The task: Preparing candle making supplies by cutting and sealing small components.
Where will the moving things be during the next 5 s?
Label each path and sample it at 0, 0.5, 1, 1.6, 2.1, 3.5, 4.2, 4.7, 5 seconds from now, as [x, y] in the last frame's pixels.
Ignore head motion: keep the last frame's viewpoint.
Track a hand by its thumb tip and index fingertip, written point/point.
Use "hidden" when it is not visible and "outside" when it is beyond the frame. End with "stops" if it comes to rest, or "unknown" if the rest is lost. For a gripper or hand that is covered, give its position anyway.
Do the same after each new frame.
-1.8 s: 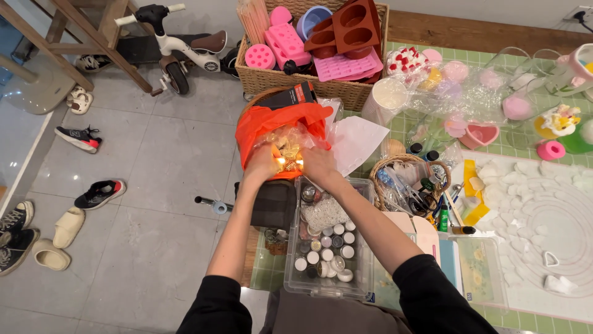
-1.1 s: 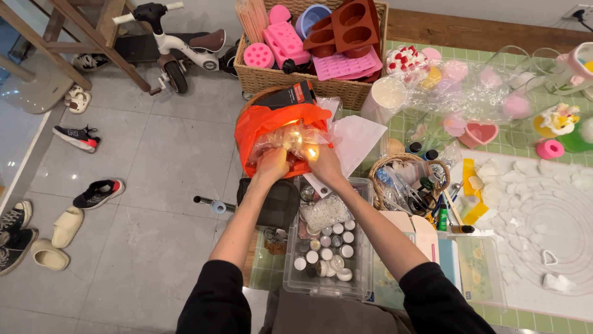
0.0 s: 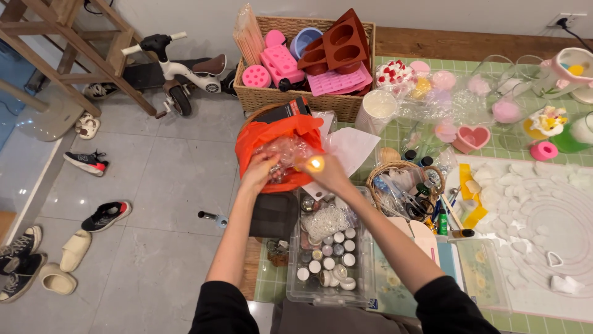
small LED candle light: [316, 164] [319, 159] [297, 173] [313, 163] [307, 163] [302, 147] [303, 148] [304, 144] [308, 136]
left hand: [278, 155]/[279, 156] [279, 166]/[283, 156] [277, 152]/[273, 148] [281, 172]/[283, 163] [288, 158]/[285, 153] [279, 148]/[279, 149] [283, 150]/[278, 144] [282, 144]/[282, 145] [287, 139]/[288, 132]
right hand: [297, 166]/[301, 166] [307, 164]/[316, 155] [296, 174]/[293, 164] [298, 165]/[306, 165] [293, 161]/[301, 164] [298, 153]/[300, 152] [298, 150]/[300, 150] [297, 145]/[300, 146] [300, 136]/[304, 138]

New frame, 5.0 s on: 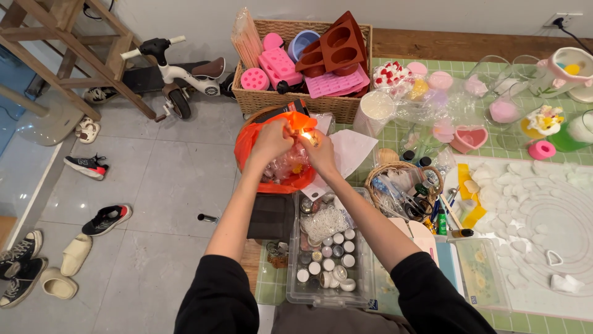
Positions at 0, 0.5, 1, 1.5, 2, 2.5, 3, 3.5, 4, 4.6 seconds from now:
small LED candle light: [309, 136] [310, 135] [325, 139] [326, 143] [323, 144] [310, 144] [316, 139] [324, 138] [321, 138] [314, 143]
clear plastic bag of small components: [287, 164] [287, 164] [287, 164] [277, 153] [275, 147] [276, 149] [285, 147] [290, 146] [287, 147] [284, 148]
left hand: [288, 139]/[288, 133] [299, 134]/[294, 129] [267, 150]/[266, 134] [267, 130]/[259, 142] [259, 119]/[259, 137] [267, 123]/[275, 134] [273, 127]/[281, 129] [272, 125]/[268, 140] [274, 128]/[284, 136] [271, 127]/[286, 126]
right hand: [300, 137]/[304, 139] [304, 136]/[302, 139] [319, 140]/[323, 137] [321, 145]/[324, 137] [320, 148]/[320, 142] [302, 147]/[300, 145] [309, 140]/[309, 151] [318, 137]/[317, 150] [316, 137]/[317, 152] [319, 136]/[312, 149]

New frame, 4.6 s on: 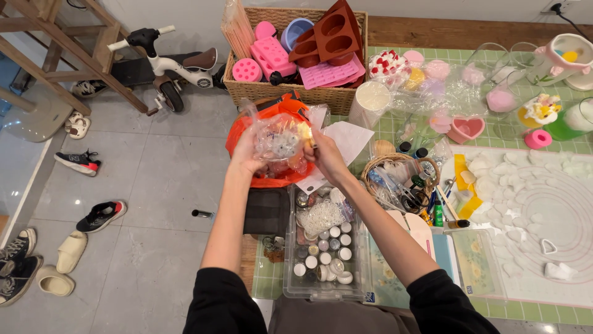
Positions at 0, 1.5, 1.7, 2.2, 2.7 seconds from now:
small LED candle light: [309, 135] [275, 146] [274, 147] [350, 147] [494, 213]
clear plastic bag of small components: [278, 142] [275, 156] [275, 157] [283, 152] [283, 152]
left hand: [264, 119]/[280, 118] [256, 118]/[280, 130] [257, 117]/[280, 131] [296, 150]/[296, 145] [492, 222]/[501, 213]
right hand: [313, 129]/[306, 142] [280, 152]/[277, 149] [279, 152]/[277, 150] [358, 151]/[346, 149] [496, 215]/[477, 209]

